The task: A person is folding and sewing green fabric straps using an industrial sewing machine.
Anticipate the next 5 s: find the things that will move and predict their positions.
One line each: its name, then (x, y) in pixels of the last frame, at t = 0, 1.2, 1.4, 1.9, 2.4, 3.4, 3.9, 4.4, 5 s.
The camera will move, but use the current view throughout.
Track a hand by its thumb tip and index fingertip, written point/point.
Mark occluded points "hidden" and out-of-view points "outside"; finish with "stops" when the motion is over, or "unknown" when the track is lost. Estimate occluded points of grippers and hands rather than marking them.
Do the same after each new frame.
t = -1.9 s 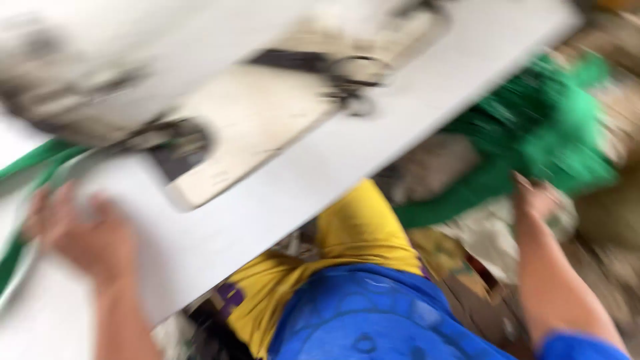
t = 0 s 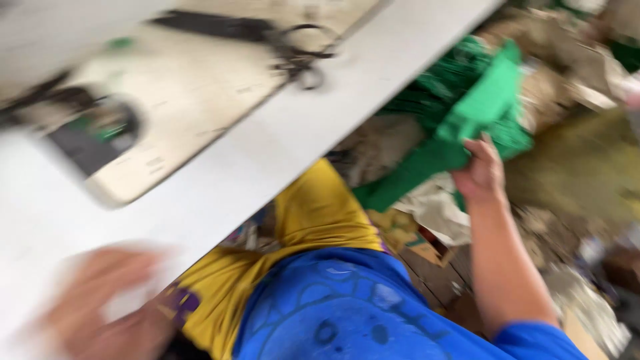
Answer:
wide green fabric strip: (470, 125) (243, 313) (244, 287) (274, 319) (261, 294) (218, 264) (208, 276) (191, 333) (187, 341)
left hand: (173, 290)/(154, 266) (313, 354)/(342, 318) (323, 348)/(310, 348) (212, 290)/(216, 243) (230, 281)/(237, 288) (222, 273)/(230, 261) (220, 285)/(200, 257) (185, 339)/(193, 318) (195, 325)/(193, 296)
right hand: (466, 141)/(479, 136) (273, 234)/(256, 269) (292, 257)/(267, 262) (278, 332)/(277, 328) (274, 310)/(247, 267) (249, 253)/(241, 241) (235, 263)/(224, 254) (225, 338)/(193, 265) (211, 335)/(213, 294)

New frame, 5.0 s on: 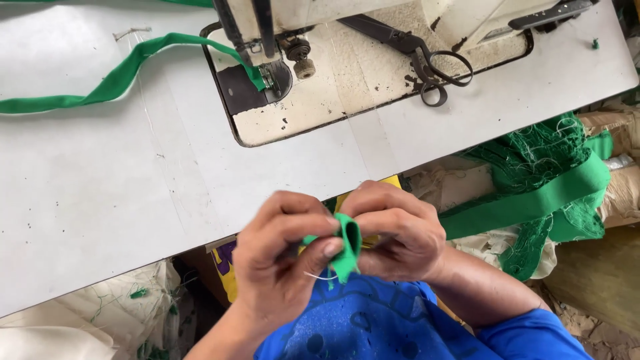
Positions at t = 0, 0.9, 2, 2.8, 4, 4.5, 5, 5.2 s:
wide green fabric strip: (344, 246) (373, 235) (345, 194) (332, 208) (310, 248) (294, 218) (277, 205) (284, 215)
left hand: (333, 242)/(334, 220) (363, 251)/(362, 221) (338, 205)/(339, 202) (334, 235)/(312, 178) (297, 240)/(297, 231) (279, 208)/(272, 195) (289, 205)/(284, 191) (287, 200)/(281, 189)
right hand: (336, 258)/(349, 226) (380, 239)/(375, 221) (355, 199)/(361, 202) (340, 215)/(337, 202) (332, 236)/(311, 220) (322, 221)/(313, 216) (295, 215)/(294, 205) (295, 210)/(290, 204)

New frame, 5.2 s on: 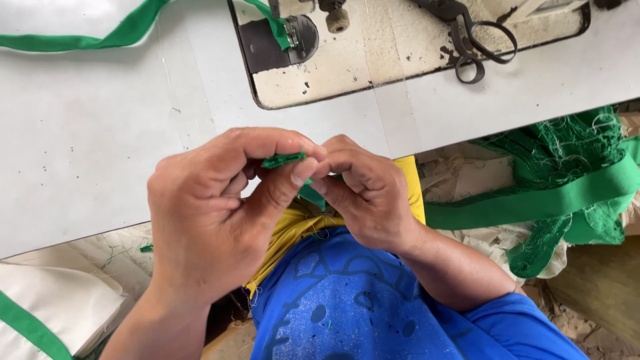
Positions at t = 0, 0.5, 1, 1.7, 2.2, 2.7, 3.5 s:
wide green fabric strip: (305, 182) (304, 175) (306, 180) (304, 169) (307, 152) (313, 141) (314, 138)
left hand: (313, 163)/(307, 151) (322, 125)/(312, 123) (333, 135)/(325, 129) (310, 153)/(308, 129) (303, 109)/(292, 56) (298, 80)/(290, 54) (293, 68)/(284, 56)
right hand: (315, 179)/(311, 172) (317, 173)/(317, 162) (309, 165)/(304, 147) (310, 178)/(316, 167) (311, 160)/(320, 149) (314, 139)/(320, 118) (302, 93)/(297, 92)

